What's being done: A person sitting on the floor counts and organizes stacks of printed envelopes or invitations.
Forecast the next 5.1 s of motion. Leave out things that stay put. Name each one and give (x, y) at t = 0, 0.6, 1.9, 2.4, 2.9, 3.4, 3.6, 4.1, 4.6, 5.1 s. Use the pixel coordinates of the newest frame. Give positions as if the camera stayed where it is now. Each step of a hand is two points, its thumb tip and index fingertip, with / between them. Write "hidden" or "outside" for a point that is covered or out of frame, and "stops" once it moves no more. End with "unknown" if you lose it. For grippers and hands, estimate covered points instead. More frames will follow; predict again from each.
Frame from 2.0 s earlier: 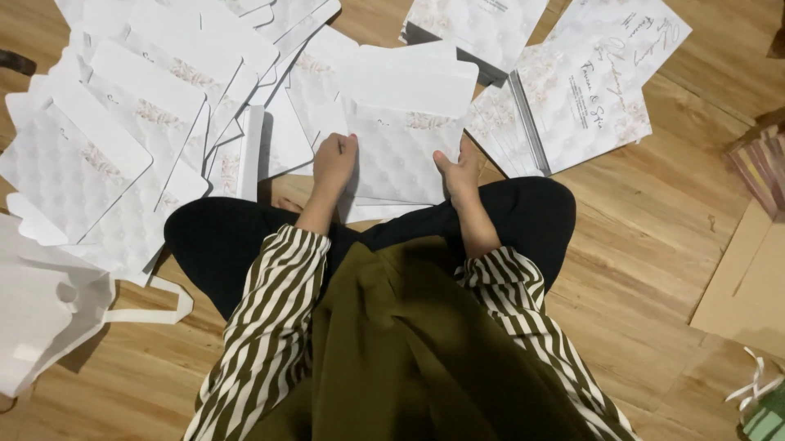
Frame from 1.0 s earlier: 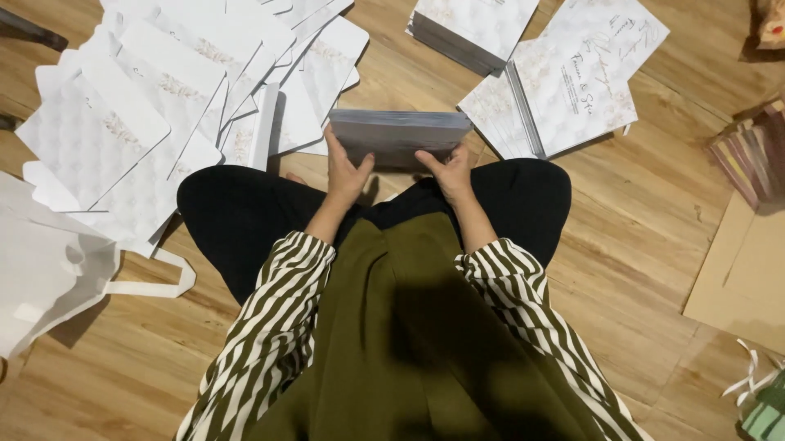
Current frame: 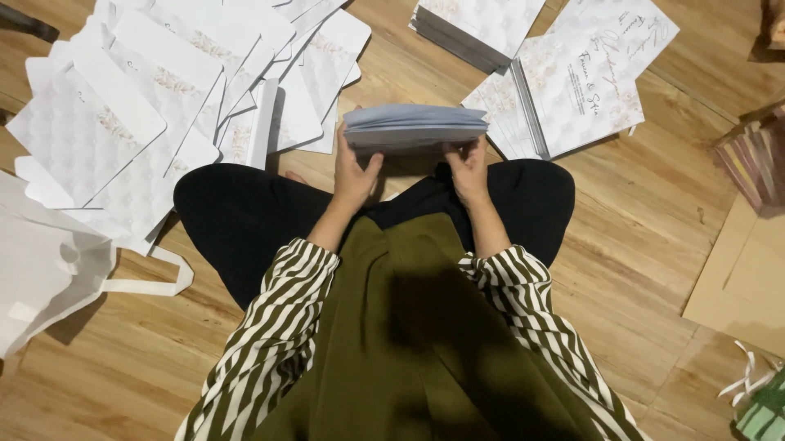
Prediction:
white floral envelope: (86, 127) (86, 127) (99, 129) (231, 67) (383, 103) (400, 122) (400, 122) (400, 122) hidden hidden
white floral envelope: (163, 83) (163, 83) (163, 83) (163, 83) (163, 83) (163, 83) (145, 124) (135, 93) (398, 113) (420, 119)
left hand: (385, 155)/(352, 112) (385, 157)/(346, 104) (121, 168)/(99, 149) (238, 84)/(218, 37) (328, 92)/(301, 48) (147, 139)/(89, 101) (158, 146)/(85, 101) (64, 94)/(55, 73) (343, 141)/(339, 126) (172, 125)/(165, 98)
right hand: (444, 151)/(470, 121) (438, 148)/(460, 113) (439, 146)/(451, 125) (317, 170)/(323, 128) (409, 158)/(415, 144) (412, 173)/(435, 136) (413, 172)/(431, 137) (418, 158)/(431, 130) (428, 149)/(431, 135) (433, 152)/(457, 130)

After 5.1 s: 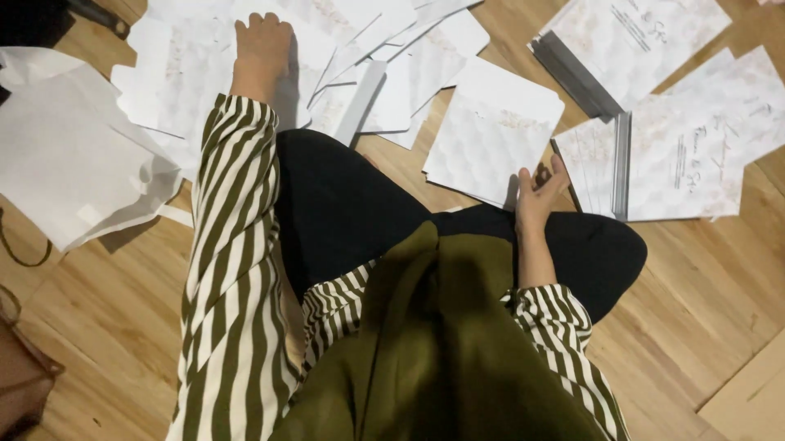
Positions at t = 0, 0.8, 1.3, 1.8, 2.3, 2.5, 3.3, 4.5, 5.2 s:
white floral envelope: (227, 86) (230, 104) (371, 117) (500, 128) (505, 136) (505, 136) (505, 136) hidden hidden
white floral envelope: hidden hidden hidden (276, 64) (276, 64) (270, 59) (461, 46) (498, 129) (498, 129)
white floral envelope: hidden hidden hidden hidden hidden hidden (297, 29) (297, 29) (302, 3)
left hand: (275, 64)/(278, 37) (250, 127)/(210, 66) unknown
right hand: (523, 173)/(554, 159) (516, 175)/(536, 156) (525, 173)/(540, 150) (533, 162)/(567, 146) (528, 165)/(556, 145) (531, 164)/(556, 146) (538, 159)/(557, 129) (520, 172)/(541, 156) (511, 171)/(524, 159)

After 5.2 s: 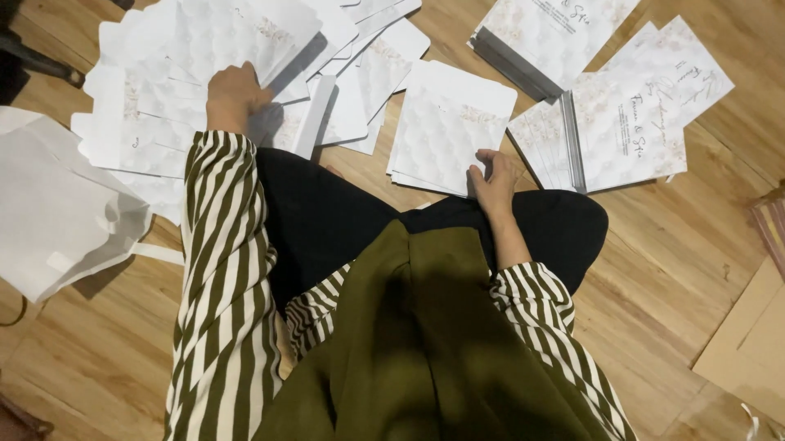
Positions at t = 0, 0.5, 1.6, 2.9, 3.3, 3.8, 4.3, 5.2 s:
white floral envelope: (243, 43) (452, 108) (498, 108) (459, 131) (459, 131) (459, 131) hidden hidden
white floral envelope: hidden (268, 45) (268, 45) (268, 45) (241, 42) (252, 12) (482, 121) (463, 132)
white floral envelope: hidden hidden hidden hidden hidden hidden (286, 58) (271, 49)
left hand: (270, 98)/(246, 74) (431, 177)/(440, 133) (408, 127)/(411, 108) (268, 68)/(228, 38) (225, 70)/(164, 45) (210, 50)/(209, 45) (420, 137)/(417, 121) (241, 85)/(218, 86)
right hand: (471, 168)/(481, 155) (465, 173)/(459, 146) (565, 139)/(571, 133) (486, 165)/(516, 141) (480, 166)/(508, 140) (493, 155)/(511, 133) (504, 157)/(515, 146) (487, 162)/(508, 144)

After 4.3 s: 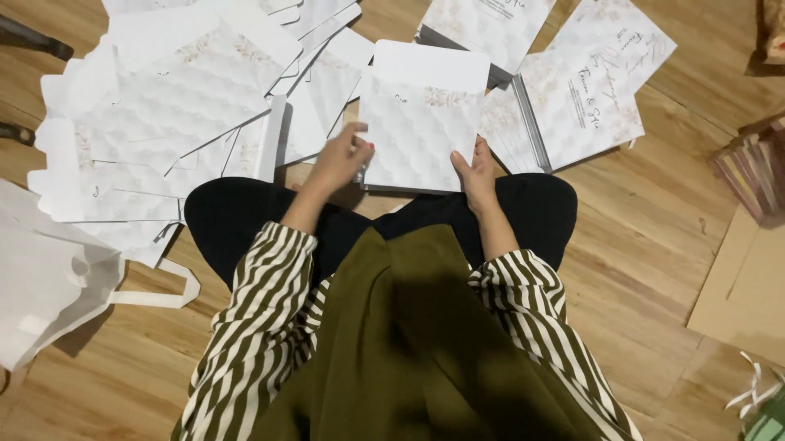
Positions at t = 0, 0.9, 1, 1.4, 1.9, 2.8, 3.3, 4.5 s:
white floral envelope: (423, 118) (412, 129) (412, 129) hidden hidden hidden hidden hidden
white floral envelope: (208, 86) (189, 80) (173, 79) (395, 127) (368, 128) stops
printed invitation card: hidden hidden hidden (189, 81) (208, 74) (470, 100) (566, 107) (566, 107)
white floral envelope: hidden hidden hidden hidden hidden (231, 80) (231, 80) (353, 57)
left hand: (365, 143)/(360, 127) (176, 117)/(153, 121) (160, 106)/(143, 110) (370, 149)/(359, 133) (212, 64)/(163, 50) (422, 186)/(397, 121) (373, 147)/(351, 116) (361, 113)/(359, 87)
right hand: (455, 149)/(465, 136) (441, 156)/(459, 134) (444, 153)/(461, 132) (465, 147)/(454, 139) (448, 150)/(476, 130) (480, 145)/(477, 135) (439, 156)/(475, 126) (442, 155)/(435, 131)

